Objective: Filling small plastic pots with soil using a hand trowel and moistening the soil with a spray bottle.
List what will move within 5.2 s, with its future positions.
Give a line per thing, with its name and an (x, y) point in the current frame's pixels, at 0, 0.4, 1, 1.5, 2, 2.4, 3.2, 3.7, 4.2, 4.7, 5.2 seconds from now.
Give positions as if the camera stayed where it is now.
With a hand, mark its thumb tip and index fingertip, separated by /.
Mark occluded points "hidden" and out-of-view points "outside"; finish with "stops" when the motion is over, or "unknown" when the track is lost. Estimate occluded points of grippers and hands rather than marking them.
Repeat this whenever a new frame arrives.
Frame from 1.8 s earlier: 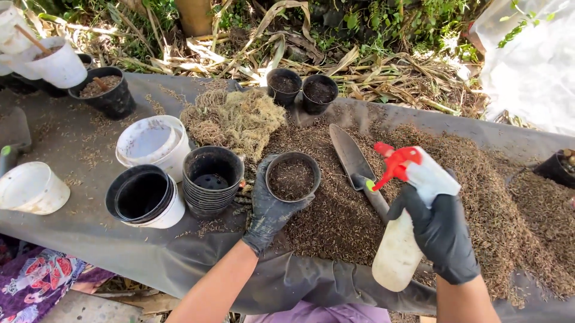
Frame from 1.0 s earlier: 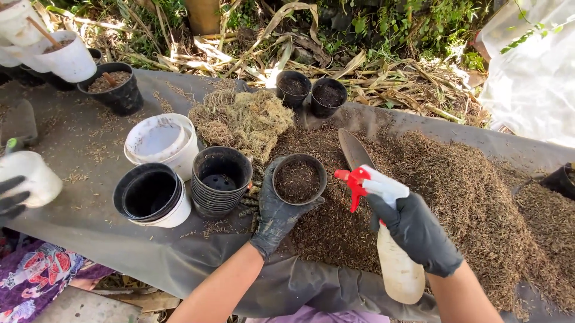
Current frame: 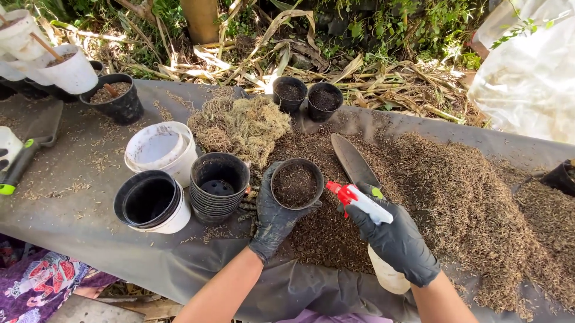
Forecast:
white spray bottle with red nozzle: (377, 235) (380, 239) (380, 233) (377, 239) (370, 243) (365, 244) (371, 241) (372, 242) (362, 240) (370, 236) (366, 239)
left hand: (319, 204)/(285, 164) (318, 205)/(284, 164) (299, 199)/(279, 166) (309, 205)/(281, 166) (315, 202)/(286, 164) (304, 204)/(282, 166) (317, 203)/(287, 164) (285, 185)/(285, 165) (307, 204)/(280, 165) (283, 186)/(278, 165) (292, 197)/(272, 163)
right hand: (350, 209)/(353, 220) (350, 218)/(354, 189) (362, 208)/(359, 193) (356, 215)/(352, 193) (346, 227)/(359, 183) (345, 230)/(339, 205) (352, 226)/(350, 197) (351, 226)/(345, 207) (341, 223)/(334, 215) (348, 212)/(349, 190) (343, 218)/(353, 188)

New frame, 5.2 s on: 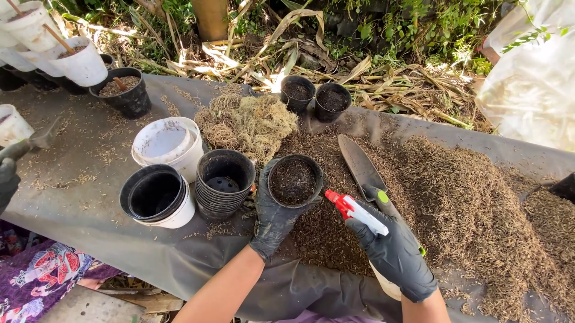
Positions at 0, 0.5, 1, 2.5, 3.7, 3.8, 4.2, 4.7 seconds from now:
white spray bottle with red nozzle: (374, 241) (376, 244) (375, 248) (362, 244) (373, 236) (373, 242) stops
left hand: (300, 197)/(281, 162) (321, 203)/(286, 163) (306, 204)/(284, 166) (314, 205)/(287, 164) (319, 202)/(289, 163) (316, 206)/(290, 165) (314, 205)/(286, 165) (314, 205)/(294, 166)
right hand: (351, 220)/(362, 189) (356, 225)/(373, 189) (353, 230)/(350, 207) (345, 221)/(347, 204) (357, 209)/(362, 187) (357, 213)/(360, 195) (351, 224)/(343, 201) (355, 221)/(350, 194)

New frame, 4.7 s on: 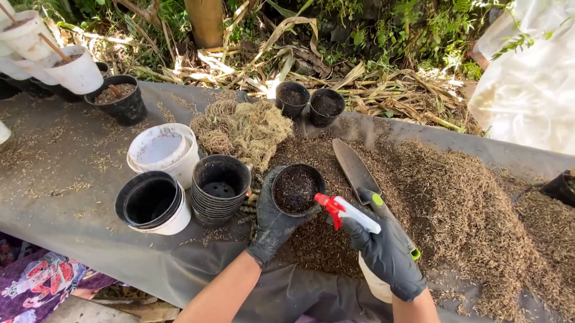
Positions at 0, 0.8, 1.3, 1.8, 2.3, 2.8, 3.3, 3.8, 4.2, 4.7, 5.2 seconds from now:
white spray bottle with red nozzle: (365, 244) (373, 252) (359, 247) (372, 252) (378, 255) (382, 239) (384, 244) (368, 259) (366, 240) (372, 240) (382, 253)
left hand: (308, 207)/(288, 168) (318, 210)/(290, 169) (315, 212)/(287, 169) (316, 210)/(289, 169) (313, 210)/(291, 170) (318, 213)/(295, 171) (294, 189)/(291, 168) (316, 211)/(288, 168) stops
right hand: (349, 221)/(343, 195) (348, 233)/(360, 196) (331, 232)/(330, 212) (342, 234)/(342, 209) (348, 234)/(347, 211) (350, 215)/(354, 191) (353, 219)/(355, 191) (338, 242)/(333, 215) (339, 220)/(343, 198) (345, 215)/(351, 192) (352, 230)/(356, 192)

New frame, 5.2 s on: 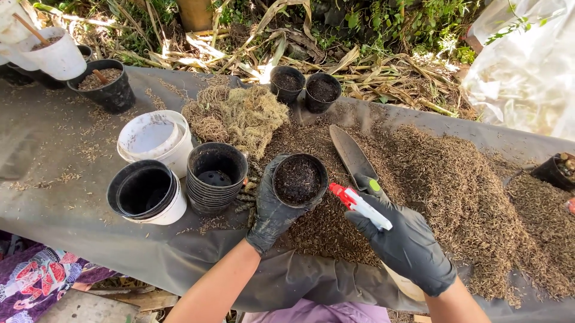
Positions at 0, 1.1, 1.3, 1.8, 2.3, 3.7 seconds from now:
white spray bottle with red nozzle: (382, 239) (360, 237) (359, 243) (384, 239) (384, 235) (452, 130)
left hand: (319, 198)/(292, 157) (313, 201)/(286, 157) (309, 198)/(286, 159) (320, 199)/(293, 158) (312, 201)/(289, 159) (292, 183)/(287, 160)
right hand: (352, 217)/(356, 178) (338, 220)/(326, 201) (328, 227)/(325, 203) (353, 217)/(351, 191) (356, 214)/(356, 179) (472, 85)/(450, 85)

